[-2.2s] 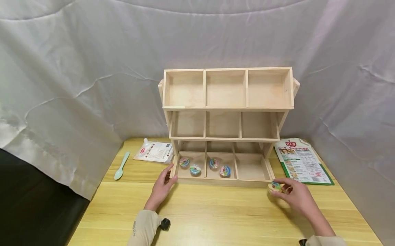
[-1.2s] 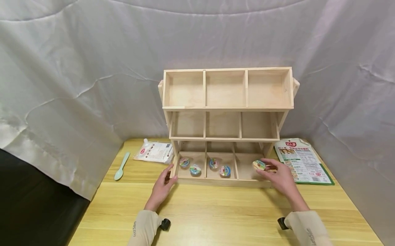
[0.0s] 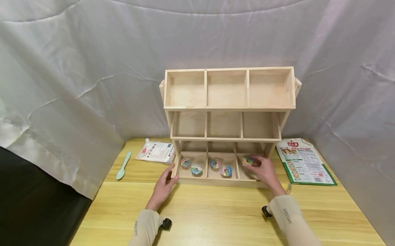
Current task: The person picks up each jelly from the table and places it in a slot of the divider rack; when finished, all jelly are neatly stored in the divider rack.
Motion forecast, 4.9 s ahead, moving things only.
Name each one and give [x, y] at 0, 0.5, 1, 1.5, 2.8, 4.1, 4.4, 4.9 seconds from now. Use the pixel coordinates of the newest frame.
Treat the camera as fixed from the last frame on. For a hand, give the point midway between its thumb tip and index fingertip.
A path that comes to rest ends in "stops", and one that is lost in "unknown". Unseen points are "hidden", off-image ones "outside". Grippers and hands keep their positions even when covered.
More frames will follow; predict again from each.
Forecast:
right hand: [247, 161] [247, 162] [246, 164] [246, 165] [284, 177] [284, 186] [285, 184] [286, 179]

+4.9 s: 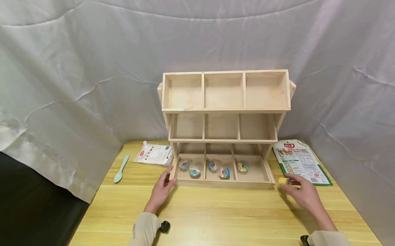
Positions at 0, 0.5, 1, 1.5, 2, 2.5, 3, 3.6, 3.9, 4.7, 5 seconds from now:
yellow jelly cup with colorful lid: [285, 181] [280, 176] [271, 170] [264, 169] [260, 169] [259, 169] [256, 171] stops
right hand: [283, 179] [278, 173] [271, 169] [264, 167] [260, 168] [257, 169] [255, 170] [253, 172] stops

